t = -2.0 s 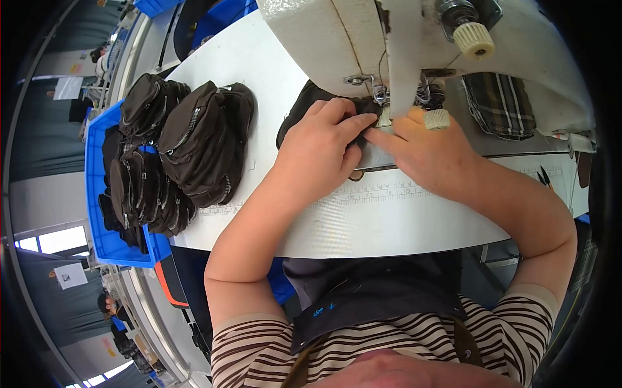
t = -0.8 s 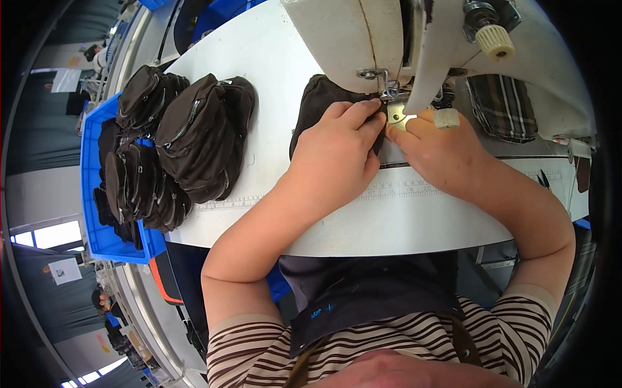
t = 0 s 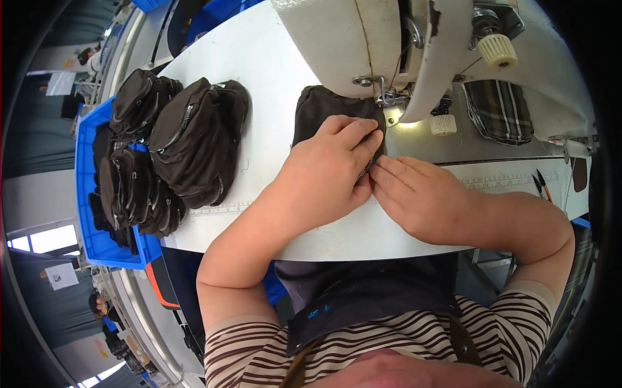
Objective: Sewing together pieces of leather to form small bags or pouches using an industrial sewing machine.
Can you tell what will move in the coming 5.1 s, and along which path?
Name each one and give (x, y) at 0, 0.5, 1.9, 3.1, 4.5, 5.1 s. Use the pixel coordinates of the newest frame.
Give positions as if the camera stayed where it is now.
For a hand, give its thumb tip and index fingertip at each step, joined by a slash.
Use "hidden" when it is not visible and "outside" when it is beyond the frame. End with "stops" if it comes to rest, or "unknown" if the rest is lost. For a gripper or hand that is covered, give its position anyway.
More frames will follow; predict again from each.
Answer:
dark brown zippered pouch with plaid panel: (338, 131) (342, 136) (336, 121) (336, 117) (333, 110) (324, 102)
left hand: (361, 173)/(378, 135) (359, 158)/(382, 134) (366, 142)/(376, 124) (370, 142)/(375, 133) (361, 141)/(376, 128) (368, 127)/(376, 112)
right hand: (397, 206)/(383, 184) (399, 205)/(387, 182) (402, 178)/(387, 156) (396, 184)/(387, 166) (399, 172)/(380, 152) (390, 166)/(381, 138)

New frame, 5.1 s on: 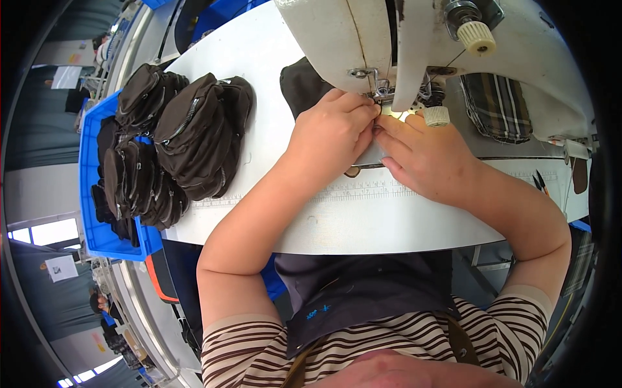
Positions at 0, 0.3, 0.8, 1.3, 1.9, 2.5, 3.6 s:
left hand: (368, 124)/(376, 110) (350, 119)/(344, 93) (341, 133)/(347, 102) (351, 139)/(369, 119) (355, 116)/(368, 100) (364, 122)/(370, 113) (356, 134)/(375, 115)
right hand: (390, 163)/(381, 135) (384, 168)/(379, 132) (377, 194)/(359, 153) (382, 197)/(365, 159) (375, 195)/(364, 158) (377, 193)/(362, 155) (382, 186)/(375, 147)

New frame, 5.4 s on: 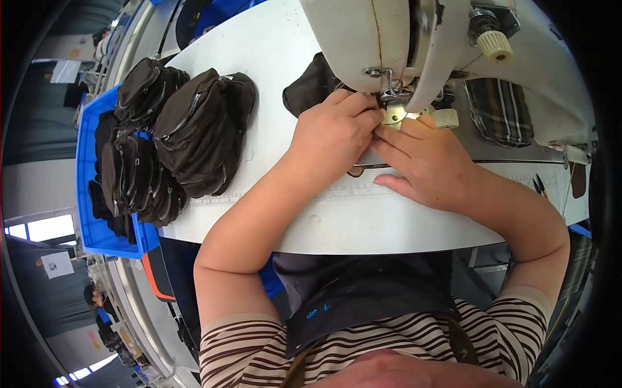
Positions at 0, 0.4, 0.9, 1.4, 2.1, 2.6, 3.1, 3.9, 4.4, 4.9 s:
dark brown zippered pouch with plaid panel: (328, 97) (331, 100) (336, 110) (337, 112) (340, 112) (335, 121) (336, 126) (338, 127) (336, 126) (337, 121)
left hand: (366, 132)/(377, 116) (356, 130)/(376, 115) (371, 138)/(381, 124) (373, 146)/(382, 131) (356, 147)/(361, 115) (361, 145)/(370, 117) (367, 140)/(370, 131) (370, 155)/(380, 142) (370, 162)/(383, 142) (374, 158)/(386, 138)
right hand: (384, 182)/(379, 146) (381, 181)/(380, 146) (389, 187)/(387, 156) (394, 186)/(390, 159) (390, 176)/(388, 144) (381, 197)/(371, 173) (387, 191)/(385, 172) (392, 192)/(389, 174) (394, 193)/(388, 172) (397, 195)/(389, 166)

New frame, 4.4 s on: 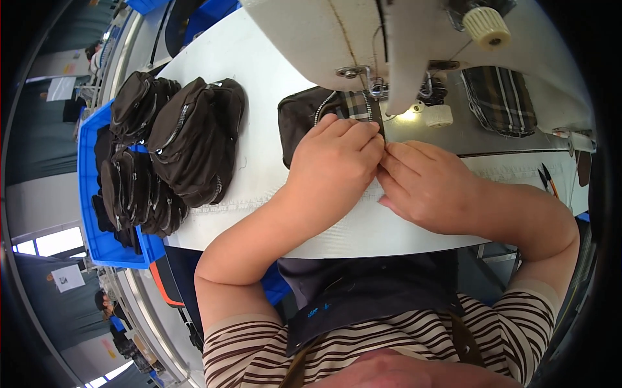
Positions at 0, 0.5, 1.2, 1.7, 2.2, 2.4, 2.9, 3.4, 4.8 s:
dark brown zippered pouch with plaid panel: (329, 126) (330, 120) (326, 103) (326, 101) (324, 104) (323, 105) (323, 104) (322, 102) (320, 114)
left hand: (367, 161)/(379, 140) (371, 157)/(382, 135) (370, 132)/(369, 117) (359, 130)/(360, 111) (363, 127)/(366, 110) (367, 123)/(372, 102) (363, 123)/(364, 115) (365, 130)/(367, 123) (370, 138)/(377, 113)
right hand: (393, 193)/(386, 171) (397, 194)/(387, 165) (399, 166)/(385, 137) (392, 166)/(384, 140) (393, 168)/(376, 140) (393, 168)/(377, 139) (388, 168)/(381, 144) (391, 170)/(381, 142) (397, 171)/(398, 164)

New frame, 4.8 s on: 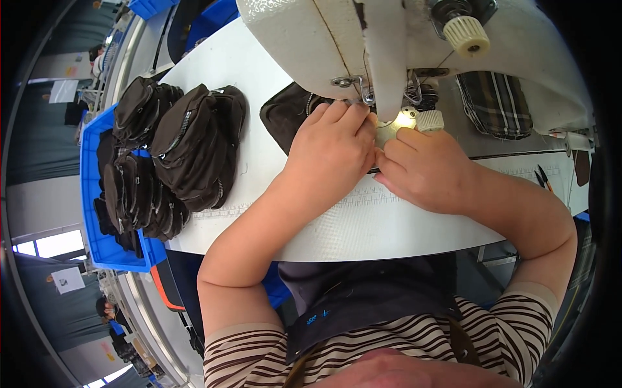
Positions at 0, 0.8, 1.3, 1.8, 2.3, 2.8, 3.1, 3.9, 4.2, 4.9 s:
dark brown zippered pouch with plaid panel: (317, 121) (319, 122) (316, 120) (321, 138) (316, 136) (321, 137) (328, 140) (324, 138) (322, 140) (342, 149)
left hand: (366, 144)/(372, 119) (373, 145)/(373, 115) (358, 140)/(361, 114) (359, 132)/(359, 118) (366, 134)/(362, 113) (357, 119)/(347, 113) (354, 114)/(346, 112) (344, 128)/(361, 115) (348, 129)/(361, 115) (369, 140)/(371, 118)
right hand: (393, 176)/(394, 169) (394, 187)/(404, 186) (391, 184)/(404, 181) (385, 188)/(398, 184) (385, 186)/(394, 179) (387, 179)/(397, 173) (388, 169)/(383, 154) (389, 177)/(387, 170) (388, 177)/(385, 168) (404, 175)/(407, 172)

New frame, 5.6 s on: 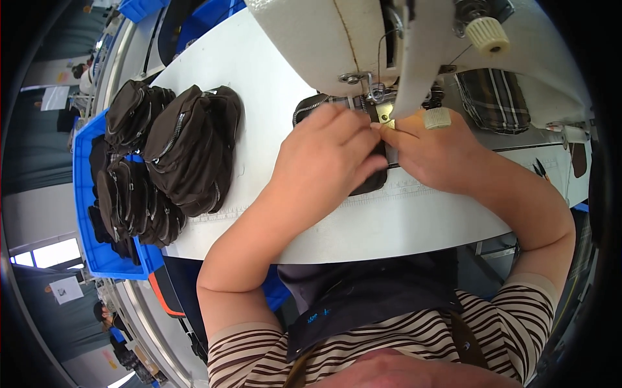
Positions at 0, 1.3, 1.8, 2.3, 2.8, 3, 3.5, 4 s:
dark brown zippered pouch with plaid panel: (342, 144) (343, 138) (337, 124) (334, 114) (333, 110) (324, 120) (301, 198) (308, 191)
left hand: (366, 157)/(370, 127) (365, 176)/(380, 136) (355, 158)/(374, 121) (350, 146)/(368, 110) (352, 142)/(367, 108) (340, 152)/(356, 124) (241, 184)/(272, 157) (248, 174)/(272, 157)
right hand: (400, 148)/(381, 131) (405, 157)/(400, 150) (402, 146)/(392, 134) (400, 141)/(384, 124) (400, 137)/(385, 123) (401, 139)/(390, 127) (344, 361)/(319, 362) outside

